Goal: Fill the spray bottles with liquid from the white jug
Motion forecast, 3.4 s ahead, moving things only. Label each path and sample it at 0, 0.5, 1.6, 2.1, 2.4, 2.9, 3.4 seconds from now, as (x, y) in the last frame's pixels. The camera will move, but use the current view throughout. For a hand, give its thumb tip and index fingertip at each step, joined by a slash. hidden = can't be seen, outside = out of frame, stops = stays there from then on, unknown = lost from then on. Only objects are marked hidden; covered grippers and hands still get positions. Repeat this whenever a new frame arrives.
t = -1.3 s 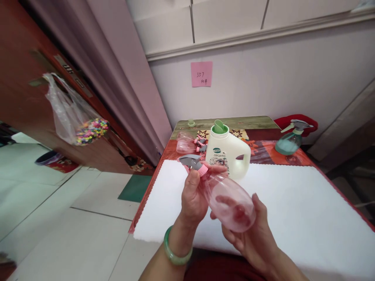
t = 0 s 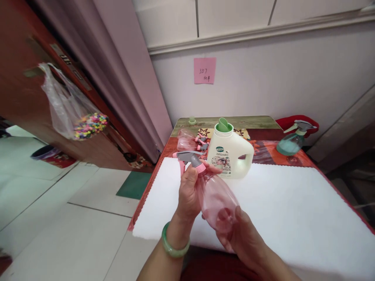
pink spray bottle: (216, 200) (192, 186) (178, 162) (182, 157) (184, 152) stops
left hand: (194, 165)/(207, 165) (196, 189)/(191, 176) (181, 145)/(177, 156) (183, 161)/(172, 145) (185, 156)/(176, 145) (191, 175)/(180, 164) (199, 188)/(193, 174)
right hand: (230, 203)/(212, 204) (218, 198)/(208, 204) (231, 204)/(233, 206) stops

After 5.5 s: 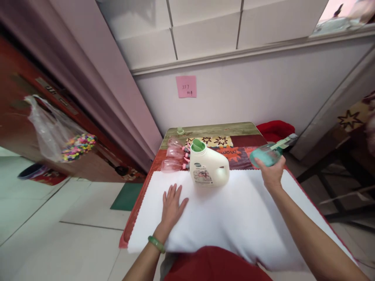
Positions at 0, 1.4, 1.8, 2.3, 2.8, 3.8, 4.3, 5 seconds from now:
green spray bottle body: (264, 156) (257, 163) (218, 181) (209, 180) (212, 178) (233, 158) (220, 148) (216, 142)
grey and pale green spray head with tube: (284, 143) (254, 131) (201, 133) (185, 135) (189, 131) (96, 150) (110, 169) (114, 172)
left hand: (184, 198)/(181, 187) (168, 162)/(168, 155) (203, 151)/(217, 145) (196, 149)/(203, 147) (192, 142)/(202, 143) (93, 156)/(104, 146) (107, 177)/(112, 170) (112, 182)/(117, 171)
right hand: (254, 158)/(274, 153) (267, 174)/(258, 157) (232, 166)/(201, 178) (225, 194)/(211, 169) (232, 167)/(201, 187) (230, 174)/(248, 153) (227, 163)/(234, 139) (227, 157)/(228, 131)

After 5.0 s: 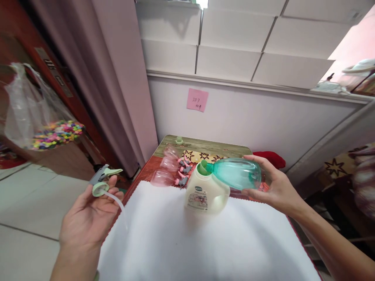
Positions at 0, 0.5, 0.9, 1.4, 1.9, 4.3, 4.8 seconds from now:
green spray bottle body: (236, 173) (236, 173) (235, 172) (235, 169) (233, 164) (219, 151) (218, 152)
right hand: (240, 189)/(243, 160) (241, 188)/(242, 159) (242, 187)/(241, 157) (244, 182)/(238, 153) (246, 176)/(231, 149) (223, 163)/(204, 136) (223, 163)/(204, 136)

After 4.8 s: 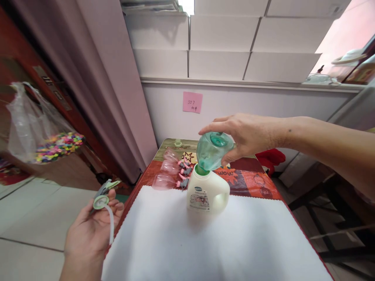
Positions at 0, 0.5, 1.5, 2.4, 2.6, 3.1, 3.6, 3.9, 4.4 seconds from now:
green spray bottle body: (213, 151) (244, 170) (209, 211) (206, 211) (209, 211) (201, 217) (201, 207) (206, 208) (212, 215)
grey and pale green spray head with tube: hidden (125, 175) (151, 169) (170, 171) (172, 170) (173, 170) (174, 167) (173, 170) (175, 172)
right hand: (218, 162)/(198, 137) (252, 179)/(239, 167) (208, 230)/(227, 201) (212, 221)/(207, 232) (201, 229)/(227, 199) (216, 201)/(185, 224) (201, 230)/(205, 194) (198, 226)/(220, 190) (219, 220)/(220, 231)

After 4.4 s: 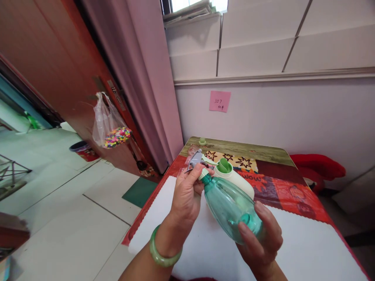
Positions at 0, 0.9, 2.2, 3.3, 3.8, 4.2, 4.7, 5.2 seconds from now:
green spray bottle body: (231, 209) (230, 202) (234, 210) (235, 212) (235, 215) (211, 205) (200, 227) (167, 207)
grey and pale green spray head with tube: (197, 162) (195, 156) (203, 160) (203, 159) (208, 163) (181, 165) (175, 183) (182, 190)
left hand: (202, 162)/(207, 169) (199, 158)/(203, 161) (207, 163)/(214, 170) (208, 166)/(219, 171) (207, 174)/(220, 177) (183, 172)/(188, 173) (173, 191)/(185, 187) (169, 217)/(168, 198)
right hand: (238, 217)/(237, 224) (227, 208)/(247, 201) (233, 213)/(258, 212) (223, 216)/(261, 211) (257, 200)/(218, 207) (204, 232)/(227, 191) (219, 222)/(197, 226) (211, 236)/(215, 228)

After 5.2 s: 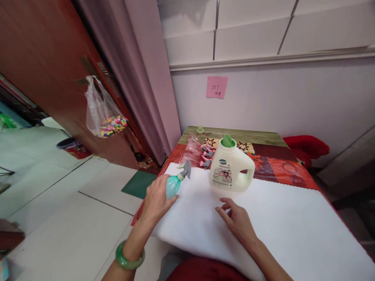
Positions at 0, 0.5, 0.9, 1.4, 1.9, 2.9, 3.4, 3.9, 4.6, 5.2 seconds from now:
green spray bottle body: (172, 186) (186, 178) (185, 174) (187, 171) (188, 161) (192, 158) stops
grey and pale green spray head with tube: (185, 170) (200, 174) (203, 172) (204, 171) (203, 163) (207, 160) stops
left hand: (174, 195)/(173, 178) (181, 182)/(190, 169) (187, 183)/(176, 161) (186, 179)/(181, 163) (186, 161)/(184, 155) (194, 167)/(183, 153) (241, 232)/(246, 202) (181, 177)/(176, 168) (180, 197)/(174, 184) (217, 190)/(218, 183)
right hand: (216, 207)/(218, 202) (226, 209)/(226, 206) (227, 210)/(226, 207) (226, 210)/(226, 207) (225, 210)/(225, 207) (226, 208)/(226, 208) (275, 206)/(265, 180) (293, 203)/(302, 193) (297, 231)/(309, 215) (260, 185)/(262, 174)

